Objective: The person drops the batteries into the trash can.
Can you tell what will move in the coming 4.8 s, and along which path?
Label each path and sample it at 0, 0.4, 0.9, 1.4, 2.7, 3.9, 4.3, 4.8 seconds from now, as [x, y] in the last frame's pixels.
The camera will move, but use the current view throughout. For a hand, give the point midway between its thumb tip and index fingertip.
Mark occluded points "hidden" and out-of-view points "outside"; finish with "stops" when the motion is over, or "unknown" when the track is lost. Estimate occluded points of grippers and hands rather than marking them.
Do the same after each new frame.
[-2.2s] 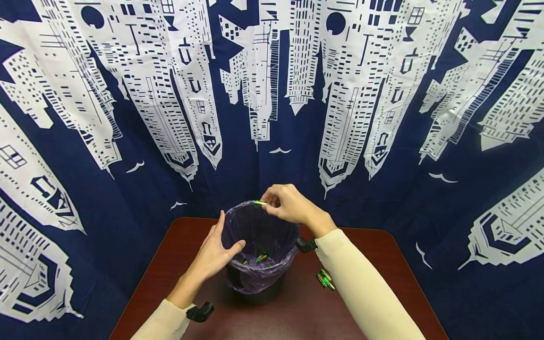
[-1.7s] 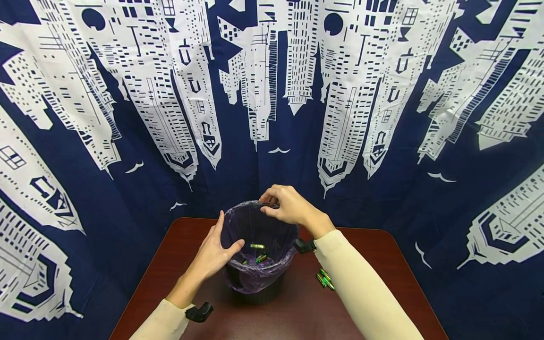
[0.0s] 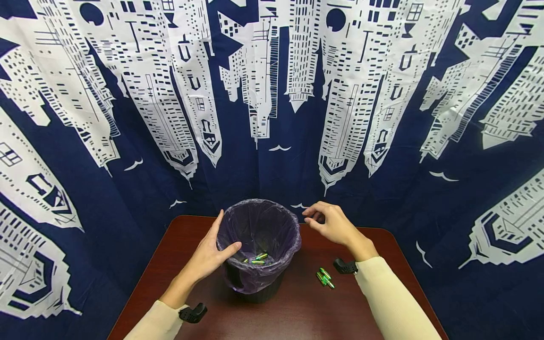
green and black battery: [329, 282] [329, 282] [329, 282] [329, 282] [328, 282] [329, 280] [328, 264] [317, 237]
right hand: [311, 218] [319, 231] [327, 251] [332, 271] [331, 283] [336, 283] [333, 266] [322, 239]

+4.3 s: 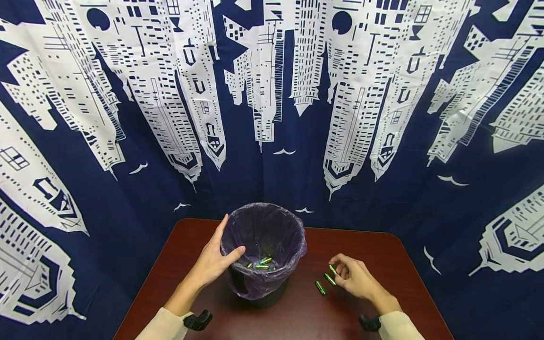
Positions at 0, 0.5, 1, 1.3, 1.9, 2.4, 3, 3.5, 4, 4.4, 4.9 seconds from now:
green and black battery: [333, 270] [322, 242] [303, 217] [287, 210] [266, 203] hidden hidden hidden hidden hidden hidden
right hand: [339, 271] [327, 244] [308, 219] [294, 211] [272, 204] [271, 205] [280, 208] [293, 213] [308, 222] [317, 231] [324, 245]

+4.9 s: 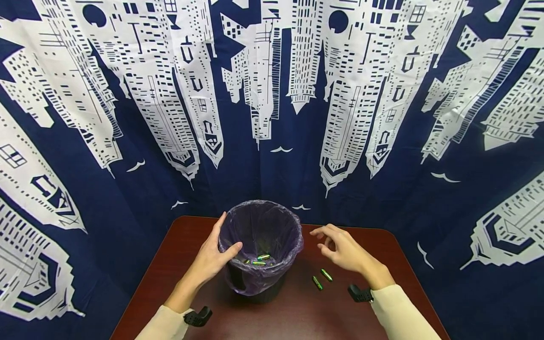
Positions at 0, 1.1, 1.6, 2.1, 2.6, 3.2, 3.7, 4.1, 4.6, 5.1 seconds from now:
green and black battery: [318, 282] [318, 282] [316, 281] [314, 283] [314, 284] [315, 283] [317, 274] [319, 264] [322, 248] [320, 232]
right hand: [321, 241] [322, 277] [320, 283] [319, 284] [320, 285] [321, 284] [323, 275] [324, 265] [328, 249] [325, 233]

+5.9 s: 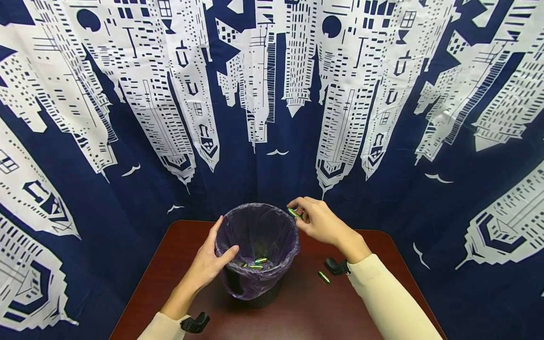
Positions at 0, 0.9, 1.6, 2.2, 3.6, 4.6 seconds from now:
green and black battery: [294, 213] [262, 209] hidden hidden hidden hidden
right hand: [299, 214] [268, 210] [273, 216] [291, 219] [323, 243] [325, 267]

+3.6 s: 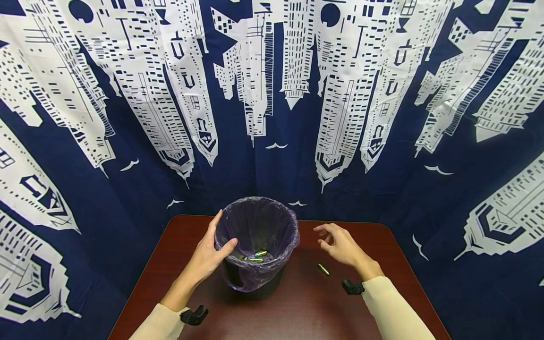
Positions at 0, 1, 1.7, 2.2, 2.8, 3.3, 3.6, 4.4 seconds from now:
green and black battery: [323, 269] [323, 269] [323, 269] [320, 268] [320, 269] [319, 267] [318, 263] [316, 242]
right hand: [323, 237] [325, 260] [323, 267] [325, 270] [327, 270] [326, 268] [324, 264] [322, 243]

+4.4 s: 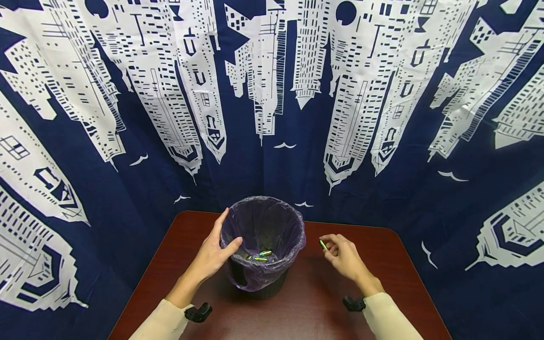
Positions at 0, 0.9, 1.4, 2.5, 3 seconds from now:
green and black battery: [324, 246] [318, 218] [301, 208] [267, 206] hidden
right hand: [329, 246] [322, 217] [306, 208] [272, 208] [270, 206]

